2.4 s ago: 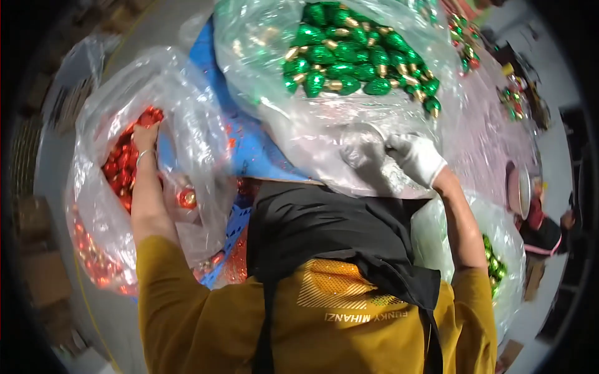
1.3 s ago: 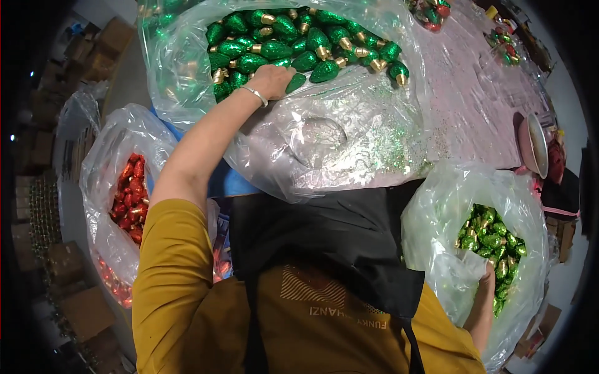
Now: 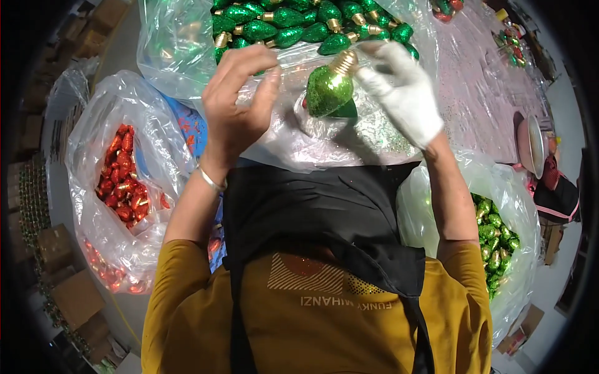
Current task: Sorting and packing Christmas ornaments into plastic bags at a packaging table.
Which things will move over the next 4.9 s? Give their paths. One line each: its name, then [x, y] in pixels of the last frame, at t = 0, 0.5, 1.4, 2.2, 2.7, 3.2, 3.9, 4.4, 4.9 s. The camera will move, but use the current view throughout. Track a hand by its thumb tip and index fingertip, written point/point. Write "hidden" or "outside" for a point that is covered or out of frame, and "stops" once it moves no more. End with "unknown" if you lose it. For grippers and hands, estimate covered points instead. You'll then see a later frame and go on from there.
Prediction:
lime green glitter bulb ornament: [329, 89] [330, 122] stops
left hand: [289, 85]/[285, 58] [309, 114]/[307, 99] [295, 97]/[305, 88] [301, 92]/[313, 86] [298, 94]/[308, 87] [279, 100]/[291, 92] [127, 99]/[124, 86] [143, 178]/[142, 183] [92, 156]/[93, 153]
right hand: [355, 71]/[362, 48] [372, 71]/[370, 67] [324, 101]/[324, 97] [328, 109]/[322, 102] [346, 106]/[343, 100] [363, 104]/[358, 99] [435, 168]/[433, 155] [469, 146]/[467, 132] [389, 154]/[386, 127]

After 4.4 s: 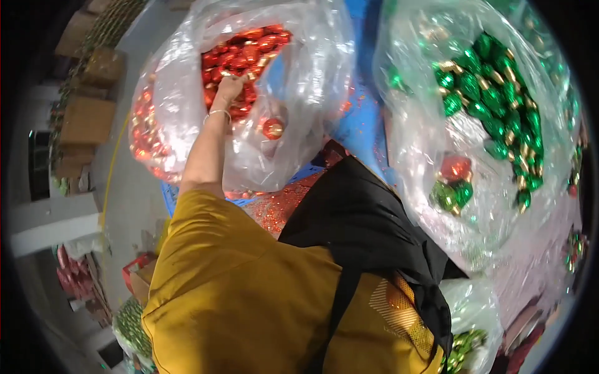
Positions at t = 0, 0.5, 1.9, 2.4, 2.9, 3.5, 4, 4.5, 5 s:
clear plastic tub: [452, 183] [452, 183] [433, 206] [434, 202] [446, 189] [452, 188] [455, 188] [448, 182] [452, 183]
red glitter bulb ornament: hidden [235, 30] [435, 200] [465, 185] [458, 168] stops
lime green glitter bulb ornament: hidden [488, 258] [462, 253] [483, 246] [487, 195] [484, 181] [488, 187] [478, 195] [469, 202]
left hand: [243, 83]/[238, 86] [226, 25]/[227, 22] [450, 204]/[450, 193] [453, 228]/[453, 218] [436, 203]/[453, 215] [435, 188]/[449, 204] [438, 188]/[445, 198] [433, 185]/[451, 202] [437, 189]/[457, 202]
right hand: [500, 289]/[506, 279] [477, 267]/[491, 249] [459, 253]/[464, 234] [489, 238]/[486, 223] [496, 182]/[493, 168] [489, 167]/[492, 156] [482, 192]/[487, 175] [472, 206]/[466, 197] [500, 152]/[511, 140]

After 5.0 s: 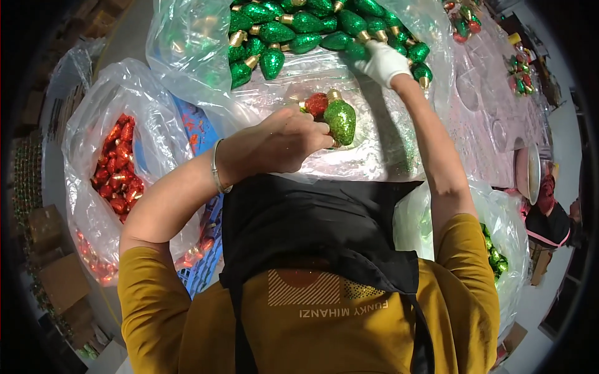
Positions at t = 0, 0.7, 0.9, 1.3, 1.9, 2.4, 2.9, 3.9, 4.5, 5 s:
dark green glitter bulb ornament: [357, 51] [327, 81] [328, 91] [320, 110] [313, 120] stops
dark green glitter bulb ornament: [336, 41] [336, 41] [336, 41] [336, 41] [335, 43] [370, 86] [372, 166] [353, 192] [361, 188] [372, 145]
red glitter bulb ornament: hidden hidden hidden hidden hidden hidden hidden [129, 96] [339, 117] [336, 98]
left hand: [300, 144]/[332, 138] [304, 147]/[334, 143] [305, 150]/[335, 145] [308, 164]/[335, 154] [169, 107]/[169, 93] [146, 180]/[147, 180] [132, 184]/[126, 186] [140, 113]/[118, 85] [335, 132]/[343, 101] [324, 106]/[333, 81]
right hand: [360, 59]/[365, 40] [329, 95]/[327, 65] [330, 92]/[331, 66] [330, 99]/[329, 89] [345, 42]/[339, 34] [370, 93]/[377, 72] [371, 185]/[377, 132] [350, 216]/[352, 167] [362, 209]/[355, 168] [375, 157]/[370, 109]

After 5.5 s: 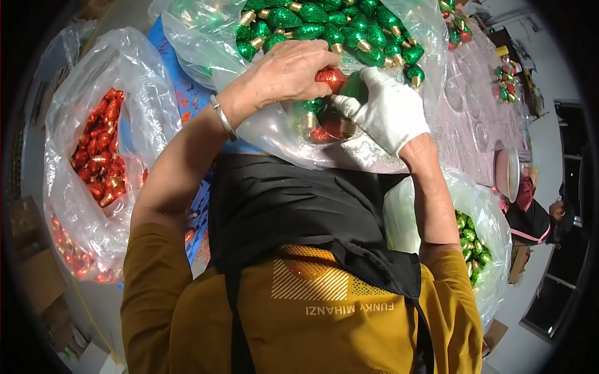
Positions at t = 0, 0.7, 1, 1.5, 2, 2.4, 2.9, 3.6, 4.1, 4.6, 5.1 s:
clear plastic tub: [326, 117] [342, 106] [342, 110] [335, 113] [332, 114] [338, 110] [373, 110] [458, 40] [460, 35] stops
dark green glitter bulb ornament: [354, 93] [367, 91] [367, 91] [367, 91] [367, 91] [367, 91] [367, 91] [475, 31] hidden hidden hidden
red glitter bulb ornament: [329, 79] [348, 81] [343, 79] [333, 81] [332, 81] [340, 75] [370, 87] [462, 23] hidden hidden hidden
lime green glitter bulb ornament: hidden hidden hidden hidden [419, 104] [337, 106] [375, 111] [456, 33] hidden hidden hidden
clear plastic tub: hidden hidden hidden hidden hidden hidden [456, 94] [456, 94] [459, 89] [448, 103] [426, 132]
left hand: [326, 89]/[329, 67] [327, 88]/[346, 71] [315, 117]/[327, 100] [312, 114]/[323, 100] [310, 109]/[321, 100] [322, 114]/[335, 97] [363, 109]/[376, 80] [118, 96]/[117, 91] [120, 158]/[111, 155] [115, 158]/[111, 159] [126, 139]/[114, 133]
right hand: [348, 98]/[364, 73] [444, 227]/[444, 222] [425, 241]/[427, 231] [432, 238]/[434, 232] [422, 130]/[432, 94] [347, 115]/[344, 97] [394, 139]/[395, 133] [465, 41]/[466, 41] [466, 79]/[475, 80] [481, 111]/[482, 108] [437, 121]/[434, 114]

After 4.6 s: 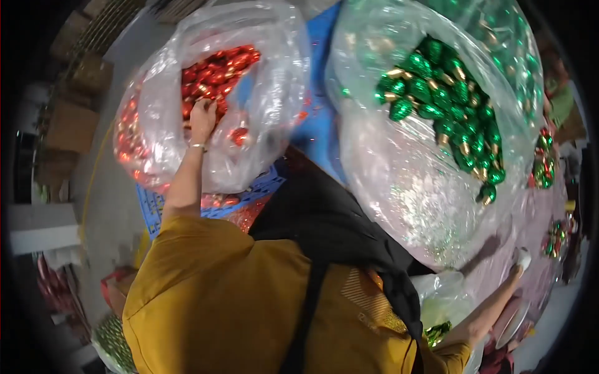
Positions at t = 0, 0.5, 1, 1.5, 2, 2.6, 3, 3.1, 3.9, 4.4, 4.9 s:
clear plastic tub: [500, 226] [468, 241] [438, 199] [409, 192] [409, 192] [409, 192] [409, 192] [409, 192] [409, 192] [409, 192] [409, 197]
red glitter bulb ornament: hidden hidden [199, 60] [428, 193] [406, 179] stops
dark green glitter bulb ornament: hidden hidden hidden [456, 146] [490, 171] [416, 205] stops
lime green glitter bulb ornament: hidden hidden hidden hidden hidden hidden hidden hidden hidden [439, 204] [407, 204]
left hand: [214, 103]/[210, 101] [230, 95]/[222, 82] [211, 61]/[200, 49] [423, 209]/[447, 185] [413, 192]/[426, 176] [385, 189]/[402, 179] [209, 80]/[209, 74] [211, 106]/[210, 100] [217, 117]/[213, 111] [397, 193]/[416, 176] [393, 200]/[401, 194]
right hand: [524, 247]/[527, 244] [481, 236]/[482, 229] [458, 193]/[457, 182] [457, 153]/[466, 149] [477, 183]/[486, 168] [434, 184]/[439, 181] [469, 299]/[470, 304] [444, 332]/[445, 334] [428, 333]/[430, 333] [454, 190]/[451, 183] [413, 188]/[418, 186]

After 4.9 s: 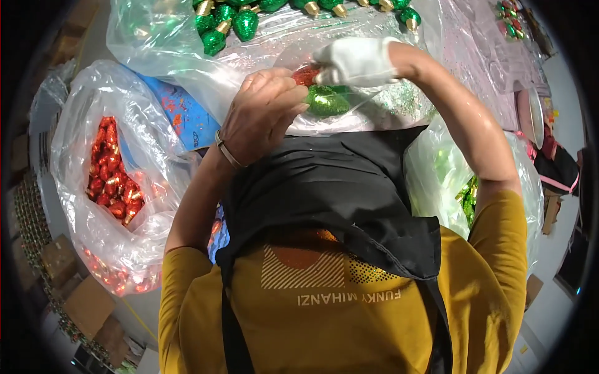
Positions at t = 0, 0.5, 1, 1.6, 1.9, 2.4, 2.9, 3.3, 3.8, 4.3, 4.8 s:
clear plastic tub: [318, 89] [319, 91] [321, 93] [316, 85] [323, 88] [326, 84] [331, 88] [303, 83] stops
red glitter bulb ornament: [307, 77] [307, 77] [310, 82] [312, 77] [314, 74] [316, 69] [304, 69] [295, 70] stops
left hand: [302, 108]/[304, 95] [299, 114]/[311, 102] [291, 111]/[306, 95] [288, 104]/[309, 93] [284, 96]/[296, 86] [296, 84]/[293, 80] [305, 77]/[305, 72] [265, 96]/[273, 87] [235, 70]/[248, 64] [98, 152]/[95, 145] [132, 191]/[132, 184]
right hand: [316, 76]/[324, 70] [317, 111]/[307, 100] [309, 83]/[296, 82] [294, 86]/[291, 82] [303, 83]/[304, 77] [329, 70]/[328, 61] [308, 90]/[302, 82] [435, 50]/[419, 31] [477, 181]/[478, 181] [469, 177]/[468, 177] [490, 195]/[467, 184]

